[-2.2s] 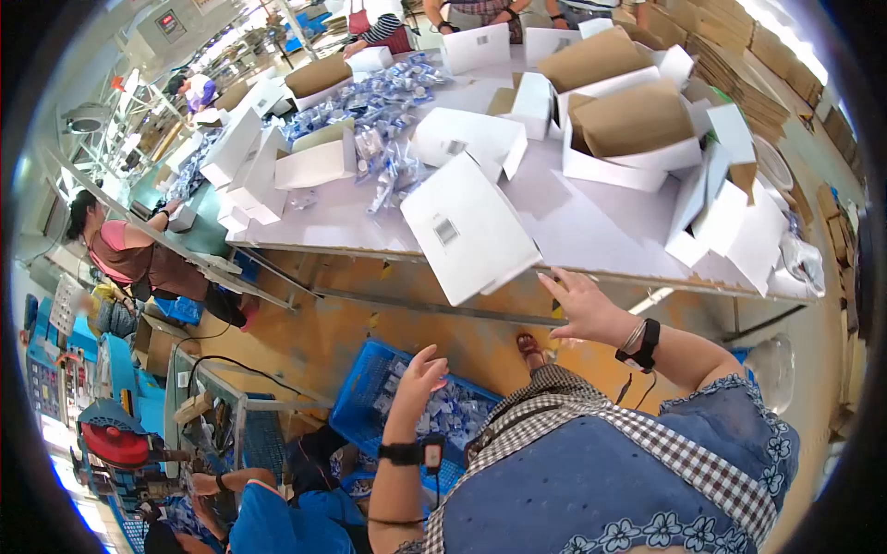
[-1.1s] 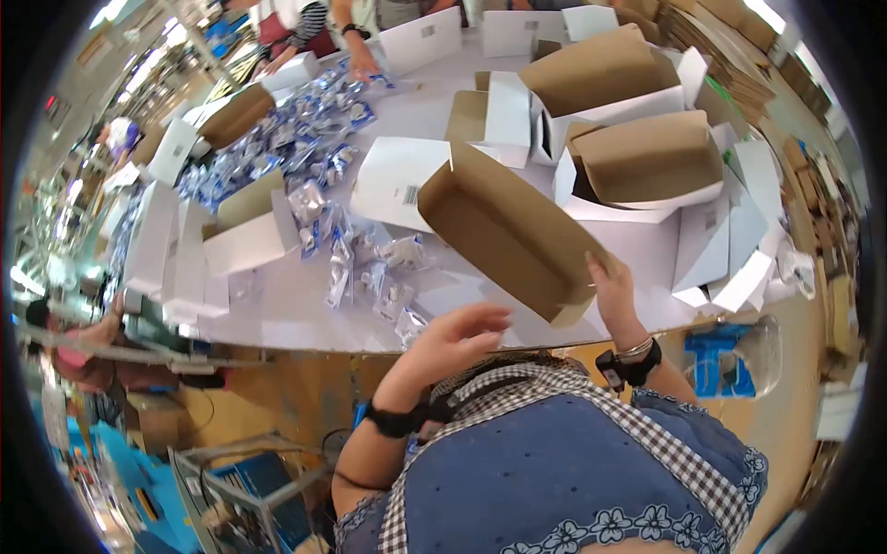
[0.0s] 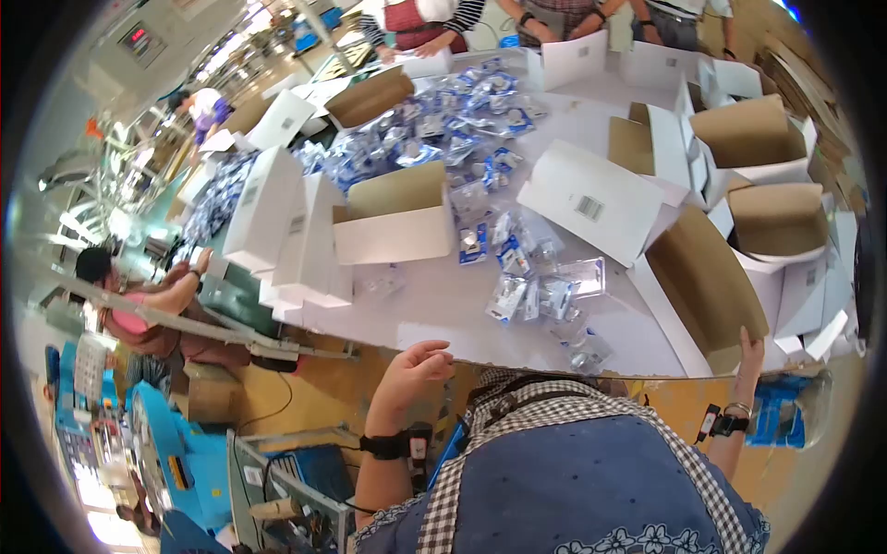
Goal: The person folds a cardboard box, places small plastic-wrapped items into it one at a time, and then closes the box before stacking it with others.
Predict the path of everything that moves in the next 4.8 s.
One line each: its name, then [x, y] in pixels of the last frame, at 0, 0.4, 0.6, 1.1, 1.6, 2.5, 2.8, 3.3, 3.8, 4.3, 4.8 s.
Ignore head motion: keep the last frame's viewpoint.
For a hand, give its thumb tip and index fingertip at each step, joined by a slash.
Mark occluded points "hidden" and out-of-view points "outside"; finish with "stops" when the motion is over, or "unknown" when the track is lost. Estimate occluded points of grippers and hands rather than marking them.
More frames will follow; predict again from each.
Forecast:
white cardboard box with brown interior: [697, 294] [737, 318] [747, 323] [699, 451] [630, 329] [601, 285] [607, 281] [601, 276] stops
bunch of blue and clear blister packs: [552, 294] [552, 294] [552, 294] [561, 287] [501, 207] stops
blue and clear blister pack: hidden hidden hidden hidden hidden [477, 248] [470, 251] [470, 252] [475, 277] [485, 258] [537, 295]
left hand: [441, 356]/[449, 344] [421, 289]/[430, 287] [444, 328]/[458, 327] [548, 363]/[575, 359] [549, 243]/[562, 240] [481, 265]/[485, 254] [448, 255]/[447, 245] [469, 272]/[462, 234] [452, 269]/[458, 250] [440, 258]/[450, 244] [502, 281]/[515, 264]
right hand: [744, 331]/[743, 325] [777, 396]/[780, 385] [755, 444]/[763, 433] outside/[673, 546] [671, 398]/[669, 392] [659, 318]/[657, 316] [667, 332]/[683, 324] [583, 325]/[585, 309] [475, 301]/[509, 265] [494, 264]/[494, 265] [537, 297]/[544, 292]

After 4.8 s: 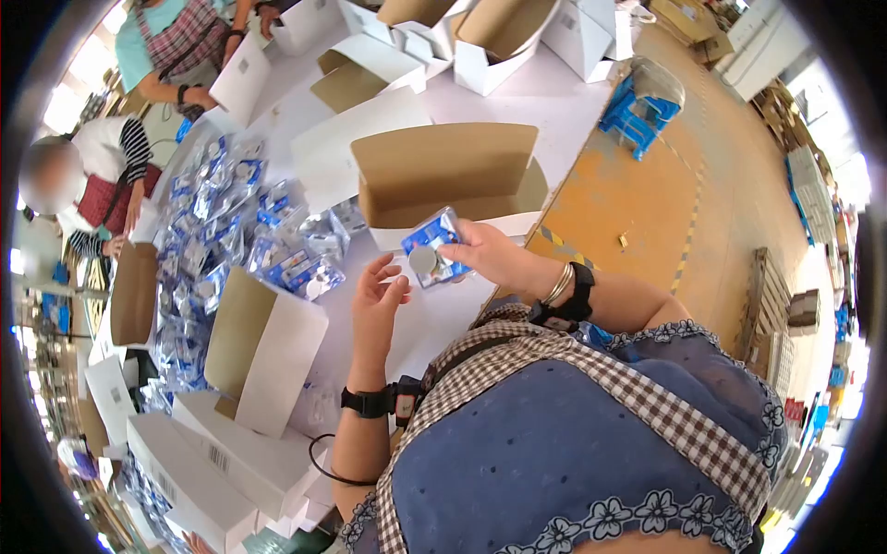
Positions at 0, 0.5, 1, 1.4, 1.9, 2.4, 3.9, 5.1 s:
white cardboard box with brown interior: [448, 183] [448, 183] [439, 189] [409, 216] [412, 221] [397, 231] [390, 258] [403, 242]
blue and clear blister pack: [435, 249] [496, 192] [461, 190] [487, 217] [455, 215] [467, 225] [455, 263] [480, 229]
blue and clear blister pack: hidden hidden hidden hidden hidden hidden [282, 398] [439, 248]
left hand: [401, 276]/[389, 255] [493, 227]/[499, 186] [443, 204]/[444, 196] [468, 208]/[478, 203] [457, 220]/[447, 221] [478, 244]/[466, 216] [297, 399]/[284, 393] [437, 232]/[429, 228]
right hand: [440, 249]/[436, 242] [500, 194]/[492, 190] [516, 171]/[521, 163] [492, 179]/[485, 173] [491, 180]/[488, 176] [466, 218]/[475, 198] [471, 288]/[475, 291] [496, 254]/[500, 260]

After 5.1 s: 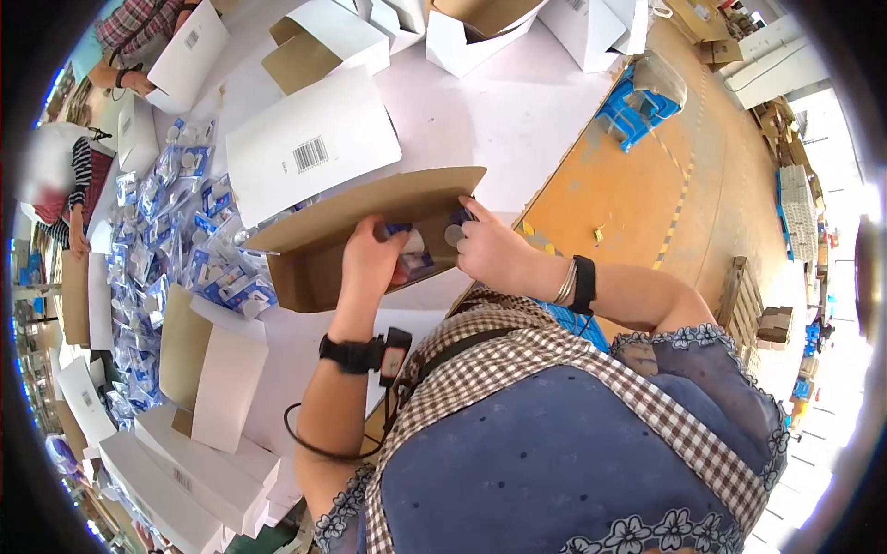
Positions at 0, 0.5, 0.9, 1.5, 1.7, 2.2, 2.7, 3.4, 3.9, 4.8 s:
white cardboard box with brown interior: [363, 242] [360, 231] [358, 225] [363, 233] [359, 237] [358, 236] [365, 230] [361, 233] [360, 236] [357, 226]
blue and clear blister pack: [406, 252] [430, 225] [439, 231] [434, 240] [429, 242] [432, 240] [443, 235] stops
blue and clear blister pack: [249, 296] [249, 296] [249, 296] [249, 296] [254, 298] [252, 297] [329, 263] [408, 254] [408, 252] [384, 259]
left hand: [404, 233]/[394, 227] [433, 220]/[425, 211] [429, 226]/[426, 220] [336, 248]/[338, 235] [220, 288]/[215, 277] [219, 317]/[217, 313] [288, 294]/[275, 283] [426, 270]/[405, 272] [433, 273]/[404, 286] [366, 247]/[379, 243]
right hand: [477, 261]/[481, 267] [463, 269]/[466, 272] [471, 250]/[463, 240] [460, 270]/[465, 261] [457, 271]/[459, 266] [458, 265]/[461, 262] [469, 266]/[469, 260] [458, 263]/[459, 261] [457, 264]/[453, 256] [463, 256]/[459, 257]

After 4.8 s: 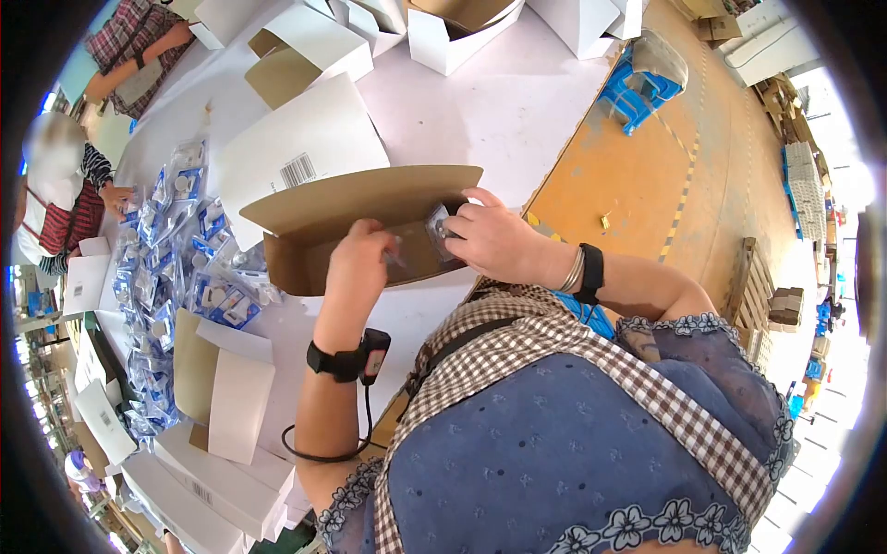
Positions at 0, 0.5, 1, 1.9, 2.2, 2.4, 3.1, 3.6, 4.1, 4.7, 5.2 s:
blue and clear blister pack: [394, 255] [417, 242] [429, 240] [424, 244] [426, 244] [427, 242] [430, 242] [433, 240] [436, 239] [433, 242] [431, 245]
left hand: [373, 248]/[385, 243] [404, 240]/[412, 209] [422, 251]/[415, 218] [414, 250]/[415, 214] [417, 251]/[421, 212] [419, 249]/[424, 209] [423, 254]/[422, 212] [424, 249]/[424, 208] [426, 245]/[430, 212] [378, 242]/[369, 214] [261, 277]/[229, 275]
right hand: [467, 251]/[463, 251] [464, 251]/[450, 244] [464, 254]/[446, 240] [474, 265]/[456, 248] [475, 254]/[458, 240] [478, 246]/[462, 236] [469, 272]/[457, 250] [466, 267]/[444, 231] [471, 270]/[441, 245] [463, 275]/[450, 257] [461, 274]/[442, 254]

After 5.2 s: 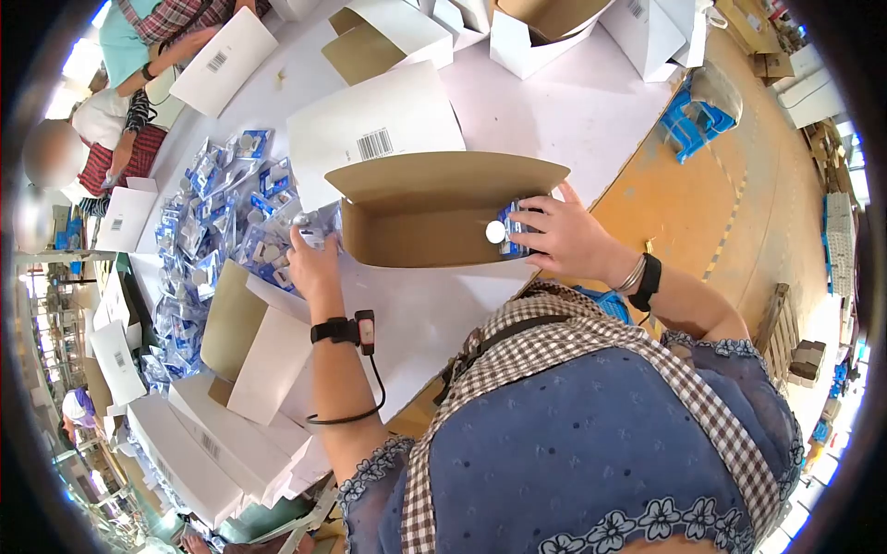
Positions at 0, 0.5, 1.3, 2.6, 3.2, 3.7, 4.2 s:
blue and clear blister pack: [507, 230] [512, 230] [519, 229] [520, 223] [523, 223] [525, 224] hidden
blue and clear blister pack: [312, 229] [290, 292] [456, 251] [493, 230] [491, 219] stops
left hand: [328, 238]/[294, 231] [289, 294]/[282, 285] [445, 254]/[441, 251] [493, 224]/[482, 207] [493, 217]/[486, 200] [495, 231]/[493, 212] [488, 225]/[487, 204]
right hand: [532, 261]/[518, 239] [535, 259]/[524, 240] [536, 261]/[524, 241] [537, 261]/[522, 229] [535, 257]/[523, 225] [541, 249]/[530, 228] [516, 265]/[502, 227]

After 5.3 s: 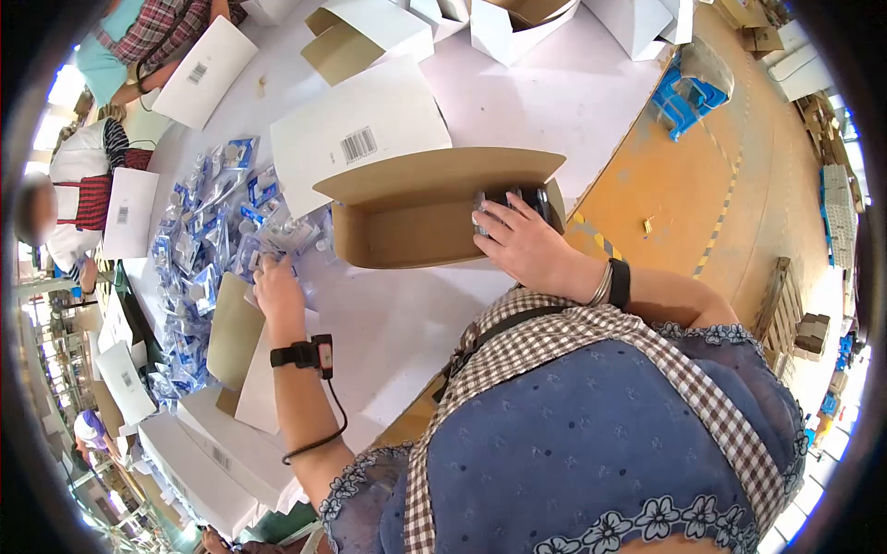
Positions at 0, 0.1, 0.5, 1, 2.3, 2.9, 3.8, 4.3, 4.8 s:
blue and clear blister pack: [274, 258] [276, 258] [286, 269] [366, 305] [465, 212] [459, 226] [469, 226] [471, 212] [471, 210]
blue and clear blister pack: hidden hidden hidden hidden hidden [279, 225] [411, 230] [455, 212] [453, 217]
left hand: [280, 269]/[280, 258] [286, 274]/[284, 263] [266, 285]/[261, 283] [369, 328]/[350, 304] [456, 223]/[452, 218] [282, 250]/[268, 238] [405, 265]/[395, 261] [443, 224]/[437, 220] [447, 235]/[438, 246]
right hand: [501, 256]/[487, 238] [501, 257]/[486, 239] [503, 257]/[487, 239] [501, 256]/[483, 237] [489, 262]/[473, 229] [482, 260]/[464, 237] [493, 257]/[476, 239] stops

